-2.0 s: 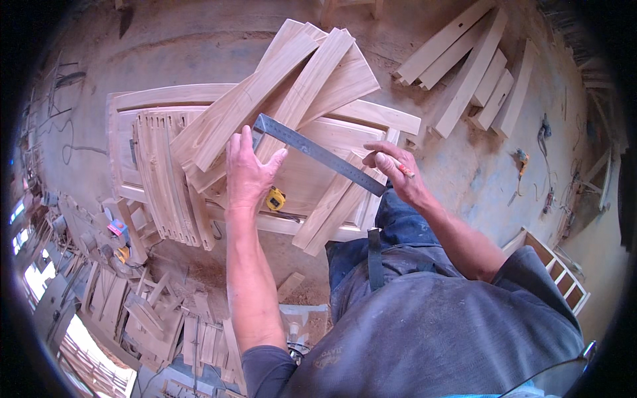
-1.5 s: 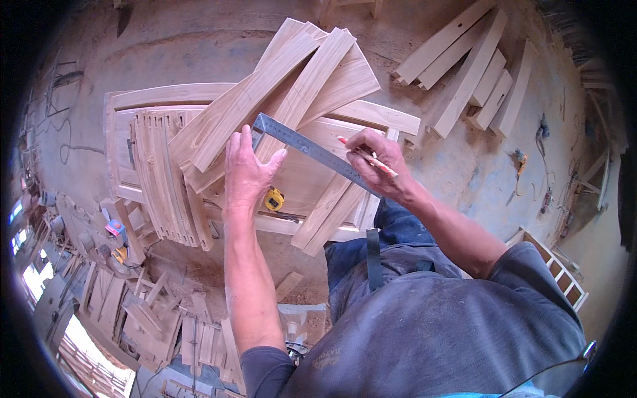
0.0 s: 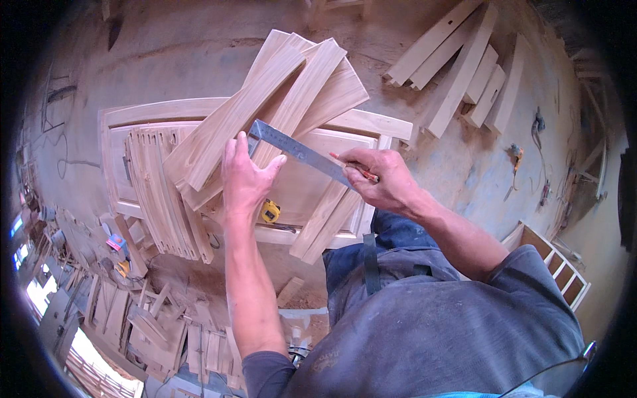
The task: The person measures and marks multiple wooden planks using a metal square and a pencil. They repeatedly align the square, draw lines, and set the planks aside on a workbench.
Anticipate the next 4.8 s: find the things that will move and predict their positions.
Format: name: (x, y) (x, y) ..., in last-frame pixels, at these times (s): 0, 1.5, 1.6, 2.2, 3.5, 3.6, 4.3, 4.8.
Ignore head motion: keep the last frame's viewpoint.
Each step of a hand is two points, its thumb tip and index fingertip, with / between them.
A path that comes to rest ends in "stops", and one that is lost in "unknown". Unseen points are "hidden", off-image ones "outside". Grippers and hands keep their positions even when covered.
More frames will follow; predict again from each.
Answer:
metal try square: (297, 150) (330, 115) (330, 115) (319, 112) (417, 125) (416, 126) (405, 71) (345, 41)
red and white pencil: (355, 167) (365, 117) (364, 117) (329, 94) (444, 154) (442, 155) (393, 95) (344, 54)
narrow wooden plank: (299, 99) (315, 86) (315, 86) (318, 84) (306, 100) (306, 100) (278, 127) (269, 136)
narrow wooden plank: (240, 112) (240, 112) (240, 112) (240, 112) (274, 90) (280, 86) (264, 113) (254, 121)
left hand: (279, 161)/(242, 133) (297, 132)/(267, 95) (297, 132)/(266, 95) (298, 133)/(270, 95) (270, 115)/(249, 91) (277, 113)/(255, 87) (266, 158)/(238, 116) (239, 190)/(197, 194)
right hand: (351, 172)/(342, 159) (372, 130)/(361, 113) (372, 130)/(361, 113) (339, 110)/(327, 94) (425, 164)/(432, 157) (424, 165)/(430, 157) (382, 111)/(383, 106) (342, 76)/(334, 61)

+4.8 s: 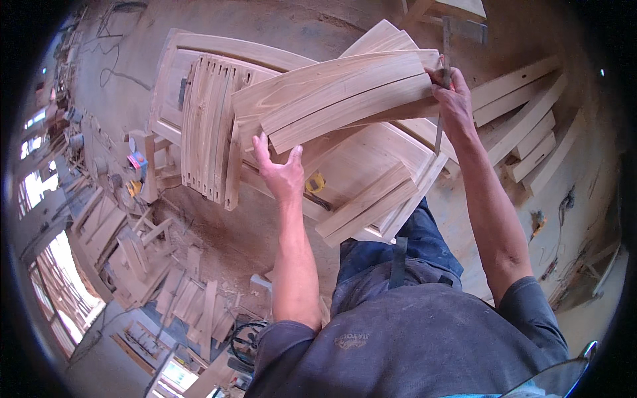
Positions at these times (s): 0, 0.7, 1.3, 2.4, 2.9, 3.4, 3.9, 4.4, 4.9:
metal try square: (447, 58) (456, 59) (458, 60) (452, 65) (451, 112) (386, 127) (363, 105) (364, 106) (363, 112)
red and white pencil: (442, 68) (451, 75) (454, 76) (451, 83) (469, 140) (423, 135) (415, 150) (417, 152) (428, 166)
narrow wooden plank: (350, 109) (354, 107) (359, 101) (372, 101) (360, 100) (367, 99) stops
narrow wooden plank: (343, 91) (348, 88) (352, 79) (366, 79) (354, 79) (361, 77) stops
left hand: (299, 148)/(255, 136) (301, 142)/(253, 134) (365, 118)/(356, 75) (348, 123)/(348, 82) (353, 118)/(349, 78) (332, 124)/(327, 94) (313, 80)/(312, 62) (323, 80)/(321, 62) (325, 76)/(322, 60)
right hand: (433, 85)/(431, 70) (435, 85)/(436, 74) (440, 88)/(442, 77) (438, 94)/(440, 82) (444, 152)/(454, 137) (401, 178)/(406, 142) (395, 182)/(399, 158) (396, 183)/(401, 160) (407, 191)/(415, 166)

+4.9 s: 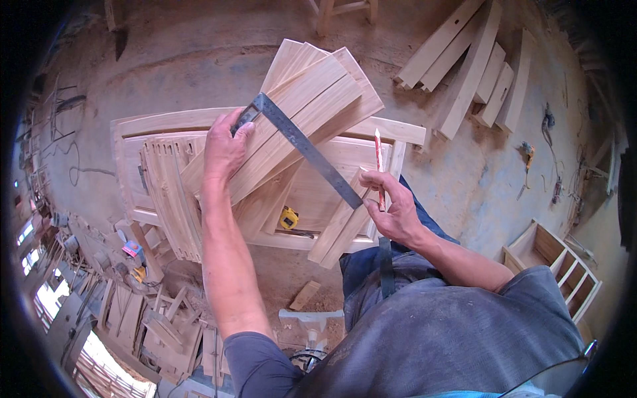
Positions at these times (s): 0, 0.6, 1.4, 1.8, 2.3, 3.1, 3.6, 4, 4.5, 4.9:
metal try square: (300, 141) (300, 140) (303, 141) (300, 138) (302, 140) (275, 165) stops
red and white pencil: (379, 169) (363, 179) (310, 123) (292, 117) (322, 147) (347, 190) (341, 194) (323, 183) (276, 145) (278, 154)
left hand: (250, 124)/(242, 109) (251, 124)/(247, 109) (251, 125)/(250, 112) (251, 125)/(251, 113) (250, 123)/(248, 110) (228, 152)/(222, 135) stops
right hand: (368, 201)/(366, 176) (358, 205)/(353, 191) (320, 144)/(306, 115) (301, 134)/(289, 114) (330, 159)/(315, 137) (353, 204)/(342, 182) (348, 210)/(337, 187) (326, 197)/(315, 171) (278, 158)/(269, 135) (284, 165)/(273, 150)

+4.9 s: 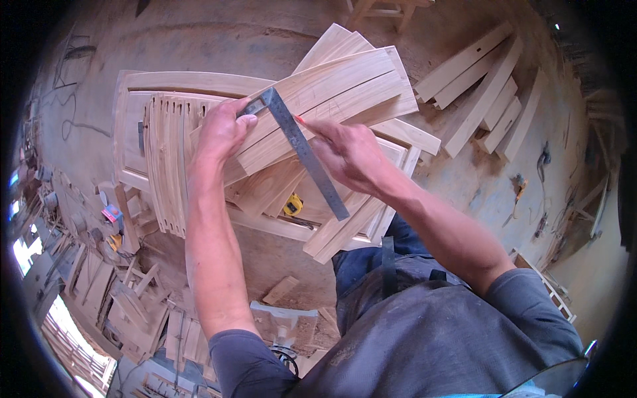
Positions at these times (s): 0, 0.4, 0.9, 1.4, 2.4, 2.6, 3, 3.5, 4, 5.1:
metal try square: (299, 142) (300, 143) (283, 141) (318, 221) (315, 230) (310, 231) (278, 266) (331, 311) (300, 334) (178, 289)
red and white pencil: (314, 129) (301, 108) (365, 165) (355, 89) (361, 99) (368, 142) (336, 262) (386, 292) (363, 302) hidden
narrow wooden plank: (324, 115) (324, 115) (324, 115) (319, 116) (293, 114) (295, 119) (295, 119) (295, 119) (295, 119) (254, 150)
narrow wooden plank: (314, 94) (314, 94) (314, 94) (309, 96) (310, 99) (317, 108) stops
left hand: (251, 118)/(249, 100) (251, 117)/(248, 99) (233, 128)/(230, 112) (284, 240)/(271, 227) (284, 250)/(270, 238) (279, 251)/(265, 239) (251, 279)/(233, 267) (298, 323)/(267, 323) (345, 308)/(341, 300) (193, 271)/(185, 260)
right hand: (319, 141)/(308, 125) (306, 124)/(298, 108) (370, 189)/(362, 170) (365, 123)/(346, 93) (329, 153)/(353, 106) (354, 188)/(361, 155) (347, 289)/(341, 283) (391, 307)/(388, 301) (371, 318)/(370, 315) (262, 209)/(264, 210)

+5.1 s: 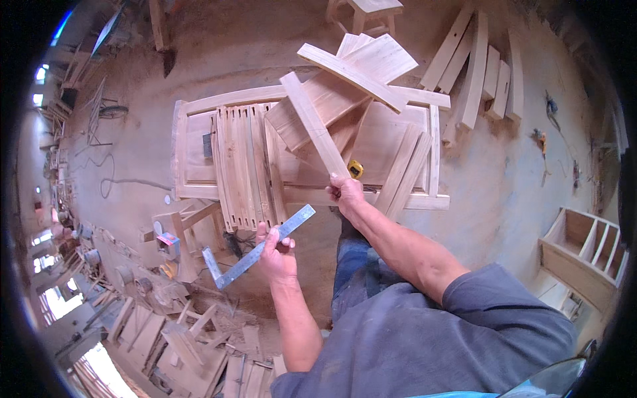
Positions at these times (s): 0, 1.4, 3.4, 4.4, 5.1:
metal try square: (254, 256) (251, 168) stops
red and white pencil: hidden (331, 126) (329, 99) (324, 103) (316, 108)
narrow wooden plank: (316, 126) (293, 132) stops
left hand: (272, 231)/(262, 223) (269, 152)/(263, 145) (276, 145)/(271, 141) stops
right hand: (331, 174)/(331, 177) (308, 173)/(317, 135) (313, 101)/(318, 106) (305, 109)/(311, 112) (298, 118)/(302, 122)

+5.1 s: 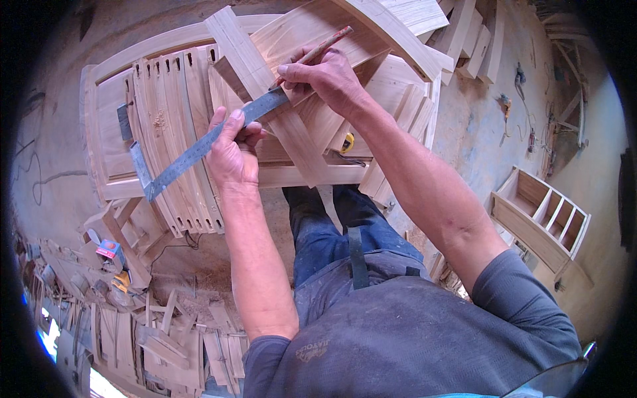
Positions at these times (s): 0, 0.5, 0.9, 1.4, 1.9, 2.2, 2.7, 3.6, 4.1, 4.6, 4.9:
metal try square: (197, 151) (196, 152) (195, 153) (197, 151) (194, 153) (195, 153) (194, 154) (194, 151) (193, 152) (197, 216) (216, 248)
red and white pencil: (313, 56) (312, 56) (310, 56) (330, 103) (303, 131) (301, 131) (303, 136) (302, 135) (307, 123) (346, 170) (377, 172)
left hand: (236, 114)/(223, 107) (235, 113)/(223, 107) (235, 115)/(223, 108) (236, 114)/(224, 108) (223, 123)/(212, 114) (234, 116)/(226, 109) (237, 111)/(231, 107) (237, 109)/(234, 107) (237, 109)/(232, 107) (264, 172)/(260, 154) (276, 193)/(264, 171)
right hand: (281, 70)/(283, 77) (280, 70)/(280, 76) (279, 70)/(278, 76) (297, 100)/(293, 83) (292, 127)/(278, 104) (290, 135)/(280, 107) (292, 145)/(279, 109) (293, 148)/(278, 109) (290, 137)/(282, 100) (321, 165)/(321, 154) (338, 181)/(340, 162)

